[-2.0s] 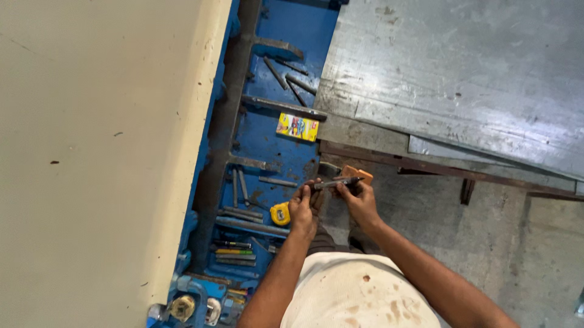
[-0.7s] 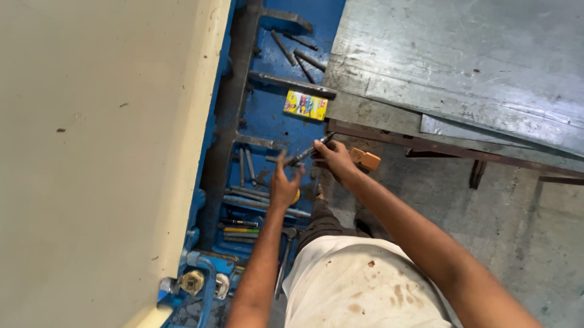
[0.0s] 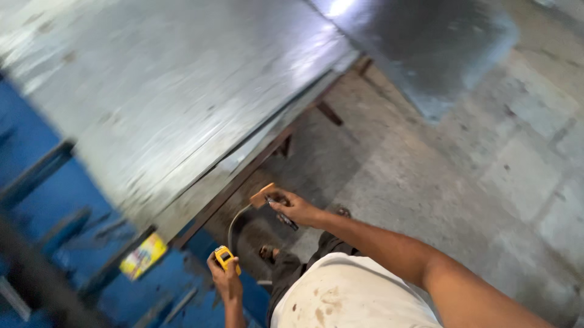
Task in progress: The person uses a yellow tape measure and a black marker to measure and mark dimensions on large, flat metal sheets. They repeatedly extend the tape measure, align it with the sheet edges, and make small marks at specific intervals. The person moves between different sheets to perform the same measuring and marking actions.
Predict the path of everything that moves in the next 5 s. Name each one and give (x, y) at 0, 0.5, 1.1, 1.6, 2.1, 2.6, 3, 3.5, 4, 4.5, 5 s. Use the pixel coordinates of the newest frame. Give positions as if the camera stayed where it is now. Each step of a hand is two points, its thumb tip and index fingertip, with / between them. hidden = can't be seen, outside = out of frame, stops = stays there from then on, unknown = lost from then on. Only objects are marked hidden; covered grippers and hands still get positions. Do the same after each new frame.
black marker: (282, 214) (426, 179) (479, 187) (531, 91) (496, 45) (486, 41) (489, 38) (497, 28) (503, 10) (500, 22) (476, 59)
yellow tape measure: (225, 260) (380, 188) (473, 176) (426, 126) (386, 132) (374, 150) (375, 156) (374, 160) (378, 175) (377, 173) (368, 172)
large shiny dark metal sheet: (424, 46) (424, 46) (424, 46) (424, 46) (351, 41) (358, 49) (360, 50) (356, 23) (386, 26) (386, 42) (368, 63)
left hand: (234, 256)/(219, 252) (380, 195)/(369, 185) (474, 191)/(464, 173) (425, 137)/(421, 127) (384, 132)/(373, 135) (368, 147)/(358, 151) (369, 152)/(360, 157) (367, 155)/(361, 161) (372, 170)/(366, 176) (371, 170)/(365, 172) (362, 166)/(353, 169)
right hand: (272, 204)/(267, 196) (413, 174)/(408, 173) (459, 189)/(466, 182) (509, 93)/(515, 92) (479, 48)/(490, 34) (472, 44)/(480, 32) (474, 43)/(483, 36) (476, 30)/(487, 18) (475, 4)/(489, 1) (476, 12)/(489, 13) (462, 53)/(472, 56)

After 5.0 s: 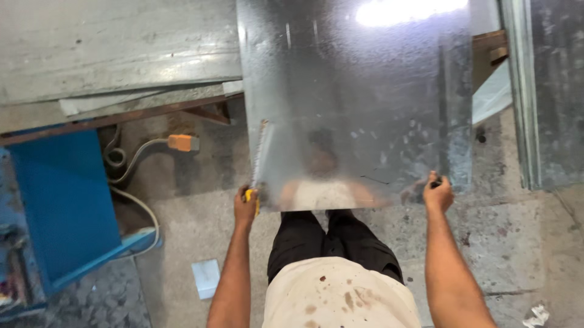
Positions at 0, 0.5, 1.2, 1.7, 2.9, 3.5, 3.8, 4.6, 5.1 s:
black marker: (436, 181) (438, 191) (438, 189) (436, 188) (353, 190) (375, 175) (382, 170) (383, 168) (391, 170)
yellow tape measure: (251, 199) (251, 198) (260, 193) (257, 193) (353, 205) (369, 194) (374, 189) (375, 186) (383, 186)
large shiny dark metal sheet: (347, 96) (346, 79) (350, 71) (359, 84) (309, 45) (301, 34) (303, 35) (295, 29) (289, 30)
left hand: (256, 187)/(249, 182) (259, 183)/(253, 178) (272, 182)/(262, 174) (258, 176)/(254, 175) (216, 159)/(217, 159) (245, 166)/(237, 170) (248, 167)/(247, 171) (238, 161)/(239, 165) (234, 159)/(236, 166)
right hand: (431, 166)/(437, 175) (427, 180)/(438, 180) (422, 180)/(438, 180) (420, 182)/(432, 179) (339, 187)/(342, 183) (361, 173)/(363, 172) (368, 166)/(371, 164) (369, 164)/(372, 164) (377, 161)/(382, 161)

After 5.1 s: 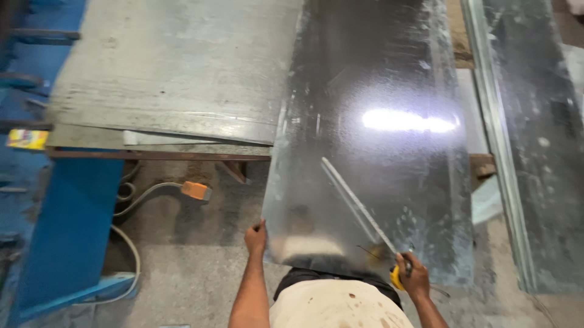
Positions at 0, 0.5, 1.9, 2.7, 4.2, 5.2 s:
black marker: (408, 263) (423, 262) (370, 240) (385, 235) (362, 227) (334, 211)
yellow tape measure: (399, 277) (410, 277) (377, 255) (387, 252) (363, 245) (330, 230)
large shiny dark metal sheet: (370, 132) (368, 136) (329, 169) stops
left hand: (266, 215)/(263, 222) (261, 216)/(257, 225) (256, 245)/(242, 240) (272, 222)/(263, 218) (307, 226)/(298, 220) (276, 209)/(248, 209)
right hand: (397, 251)/(400, 252) (411, 251)/(413, 252) (360, 240)/(363, 235) (374, 236)/(378, 231) (351, 231)/(354, 229) (321, 220)/(325, 210)

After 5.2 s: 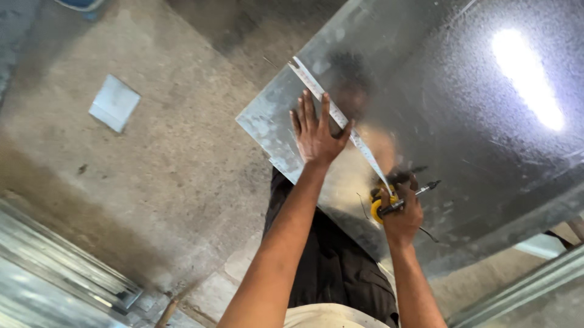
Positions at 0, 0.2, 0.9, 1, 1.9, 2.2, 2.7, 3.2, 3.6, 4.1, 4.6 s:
black marker: (408, 199) (404, 189) (400, 137) (396, 109) (319, 52) (325, 56) (385, 70) (403, 138) (378, 190) (413, 166) (418, 159)
yellow tape measure: (382, 208) (380, 198) (372, 177) (372, 177) (380, 168) (379, 168) (379, 172) (380, 168) (367, 180) (391, 156) (397, 152)
left hand: (351, 123)/(324, 92) (355, 118)/(329, 85) (377, 137)/(361, 111) (376, 139)/(362, 111) (374, 134)/(358, 111) (381, 148)/(365, 123) (381, 152)/(367, 122) (370, 154)/(354, 131) (376, 154)/(350, 129) (374, 122)/(359, 104) (383, 124)/(360, 98)
right hand: (384, 190)/(399, 185) (381, 180)/(392, 176) (384, 130)/(389, 127) (395, 110)/(394, 98) (312, 53)/(312, 37) (316, 59)/(314, 41) (382, 67)/(377, 50) (387, 132)/(392, 125) (352, 194)/(375, 171) (390, 170)/(403, 155) (394, 162)/(409, 151)

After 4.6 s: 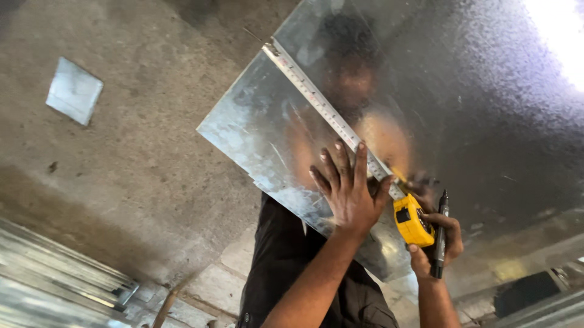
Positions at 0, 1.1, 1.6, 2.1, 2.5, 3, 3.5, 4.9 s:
black marker: (440, 235) (413, 157) (404, 159) (401, 160) (405, 158) (404, 159) (426, 220) (481, 272)
yellow tape measure: (412, 221) (390, 221) (387, 219) (387, 220) (386, 220) (387, 220) (381, 221) (458, 258)
left hand: (392, 178)/(360, 144) (388, 171)/(366, 140) (382, 169)/(367, 141) (382, 167)/(364, 140) (384, 169)/(365, 140) (385, 169)/(364, 139) (384, 169)/(357, 138) (366, 141)/(325, 107)
right hand: (411, 242)/(427, 216) (382, 131)/(394, 122) (370, 133)/(380, 129) (367, 132)/(377, 129) (372, 129)/(382, 128) (372, 127)/(380, 125) (399, 207)/(418, 197) (461, 268)/(470, 251)

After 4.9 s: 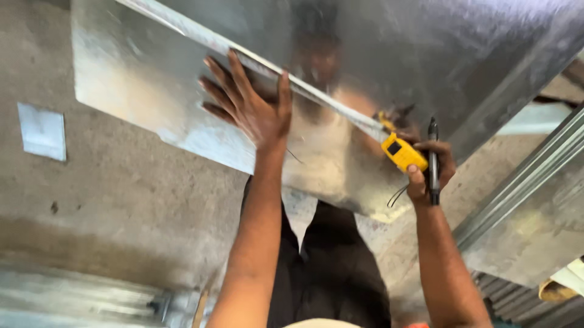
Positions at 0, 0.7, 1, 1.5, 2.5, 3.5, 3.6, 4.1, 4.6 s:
black marker: (433, 162) (400, 164) (397, 165) (454, 130) (245, 63) (321, 99) stops
yellow tape measure: (403, 154) (372, 154) (369, 156) (368, 149) (372, 150) (369, 155) stops
left hand: (286, 76)/(230, 54) (341, 118)/(303, 101) (339, 117)/(302, 102) (338, 113)/(302, 98) (351, 115)/(316, 98) (342, 118)/(313, 103) stops
right hand: (412, 165)/(420, 147) (373, 166)/(383, 149) (370, 169)/(380, 148) (417, 118)/(433, 100) (238, 64)/(227, 57) (292, 86)/(300, 72) (290, 90)/(296, 77) (291, 88)/(298, 77) (289, 84)/(297, 75)

